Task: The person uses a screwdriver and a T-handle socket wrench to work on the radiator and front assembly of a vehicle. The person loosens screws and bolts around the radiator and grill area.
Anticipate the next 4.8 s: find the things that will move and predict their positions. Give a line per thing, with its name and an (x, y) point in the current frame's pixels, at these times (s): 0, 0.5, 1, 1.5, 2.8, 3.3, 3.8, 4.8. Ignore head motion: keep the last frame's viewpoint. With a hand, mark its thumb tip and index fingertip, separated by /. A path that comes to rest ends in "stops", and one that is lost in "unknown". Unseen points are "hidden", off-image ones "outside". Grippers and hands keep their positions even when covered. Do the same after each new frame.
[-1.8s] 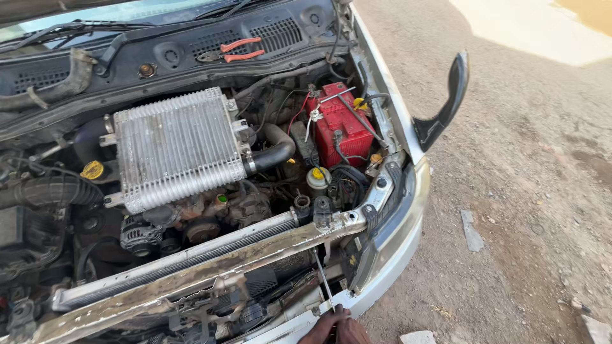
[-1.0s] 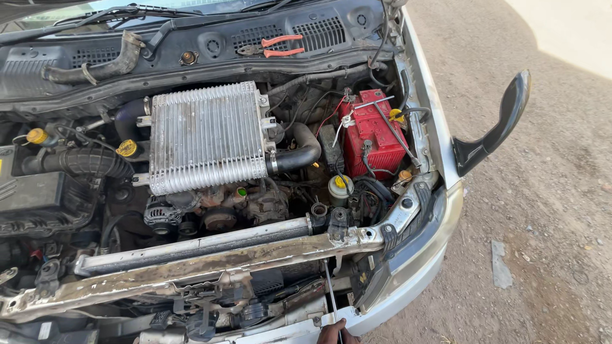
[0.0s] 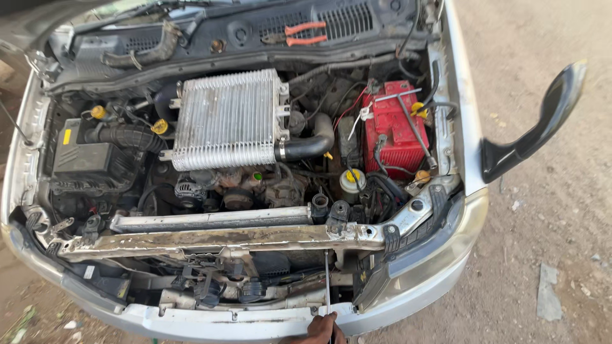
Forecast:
silver T-handle socket wrench: (328, 291) outside outside hidden (99, 317) (96, 310) (92, 310) (111, 302)
left hand: (338, 307)/(327, 319) outside outside outside outside/(103, 335) outside/(98, 339) outside outside
right hand: (307, 319)/(317, 292) outside outside unknown

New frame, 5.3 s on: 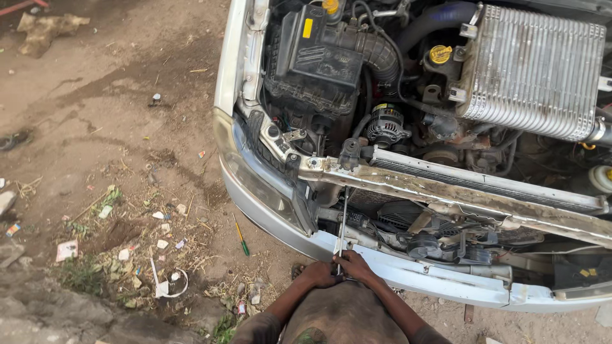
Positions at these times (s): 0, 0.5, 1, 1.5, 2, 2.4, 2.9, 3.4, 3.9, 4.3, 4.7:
silver T-handle socket wrench: (342, 230) (332, 254) (346, 278) (366, 294) (428, 316) (440, 332) (463, 340) outside outside outside outside
left hand: (347, 280)/(336, 273) (331, 282)/(319, 295) (318, 308)/(319, 308) (314, 291)/(320, 294) (362, 321)/(366, 326) outside outside/(412, 334) outside/(414, 338) (382, 343)/(381, 340) stops
right hand: (330, 257)/(332, 263) (331, 261)/(324, 260) (330, 292)/(329, 289) (361, 296)/(355, 291) (419, 312)/(410, 310) (439, 330)/(432, 323) (467, 339)/(457, 322) outside outside outside outside

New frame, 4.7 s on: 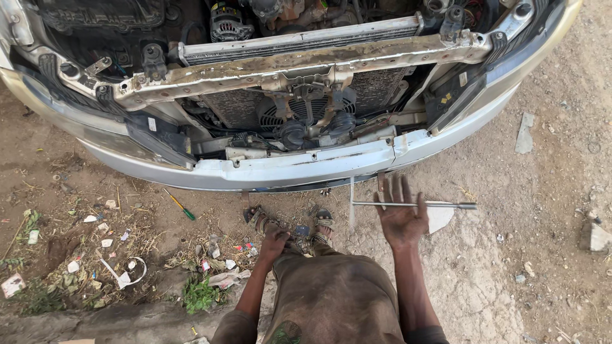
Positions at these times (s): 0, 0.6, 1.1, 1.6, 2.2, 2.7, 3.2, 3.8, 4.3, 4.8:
silver T-handle socket wrench: (411, 204) (336, 208) (341, 203) (350, 200) (339, 197) (342, 196) (349, 194) (344, 194) (353, 195) (347, 193)
left hand: (291, 228)/(293, 226) (302, 236)/(301, 222) (279, 209)/(305, 223) (306, 227)/(308, 220) (292, 220)/(293, 211) (298, 221)/(297, 215) (302, 226)/(309, 238) (299, 225)/(294, 210) (304, 225)/(307, 220) (304, 223)/(300, 209)
right hand: (424, 196)/(404, 177) (342, 210)/(337, 201) (346, 202)/(346, 202) (351, 190)/(354, 195) (340, 199)/(340, 189) (343, 196)/(341, 192) (350, 189)/(347, 191) (343, 193)/(340, 187) (355, 190)/(347, 193) (350, 189)/(344, 190)

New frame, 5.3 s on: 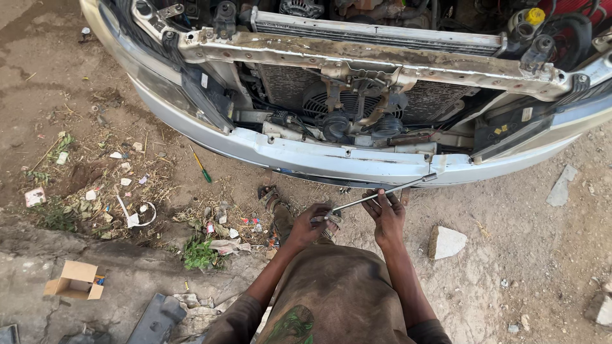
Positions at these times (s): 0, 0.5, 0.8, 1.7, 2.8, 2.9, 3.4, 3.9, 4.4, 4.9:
left hand: (327, 221)/(329, 207) (312, 203)/(317, 219) (335, 223)/(334, 209) (334, 235)/(337, 213) (320, 228)/(330, 210) (317, 229)/(332, 212) (312, 214)/(323, 228) (321, 231)/(331, 223) (324, 220)/(325, 204) (326, 220)/(332, 218)

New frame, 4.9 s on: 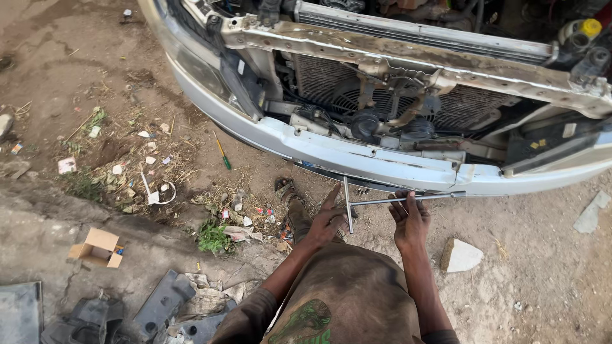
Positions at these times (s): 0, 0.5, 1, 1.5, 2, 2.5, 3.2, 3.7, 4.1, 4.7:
silver T-handle socket wrench: (404, 199) (399, 198) (397, 200) (391, 201) (395, 199) (395, 190) (362, 162) (373, 136) (372, 135) (363, 125)
left hand: (344, 216)/(351, 214) (340, 215)/(349, 204) (335, 208)/(336, 197) (334, 208)/(333, 202) (345, 217)/(347, 226) (360, 212)/(357, 210) (358, 118)/(363, 127) (379, 103)/(380, 110) (381, 96)/(377, 103) (368, 165)/(344, 187)
right hand: (410, 195)/(405, 194) (403, 193)/(399, 193) (403, 192)/(398, 195) (402, 191)/(392, 192) (401, 187)/(394, 187) (389, 192)/(389, 187) (389, 197)/(363, 192) (372, 168)/(370, 159) (369, 166)/(363, 154) (397, 161)/(384, 149)

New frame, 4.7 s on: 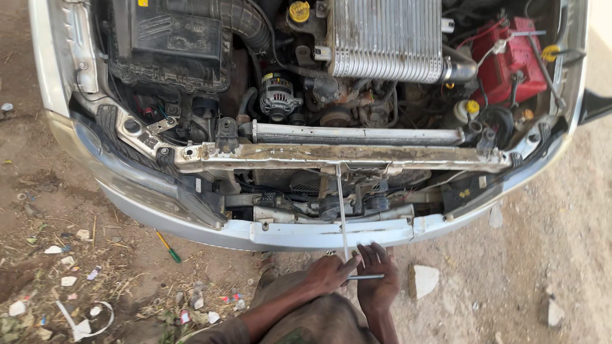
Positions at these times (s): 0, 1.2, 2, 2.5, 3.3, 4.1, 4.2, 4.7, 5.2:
silver T-handle socket wrench: (343, 220) (342, 205) (363, 224) (358, 225) (351, 222) (346, 224) (352, 227) stops
left hand: (359, 258)/(339, 280) (357, 249)/(349, 248) (372, 228)/(371, 250) (375, 223)/(362, 243) (354, 214)/(356, 229) (349, 210)/(352, 226) (348, 210)/(352, 227) (348, 204)/(355, 220) (355, 221)/(358, 233)
right hand: (389, 255)/(372, 244) (356, 269)/(369, 269) (295, 299)/(293, 284) (356, 286)/(349, 285) (358, 288)/(341, 282) (363, 310)/(368, 271) (343, 319)/(336, 284) (369, 283)/(357, 273) (352, 299)/(357, 279)

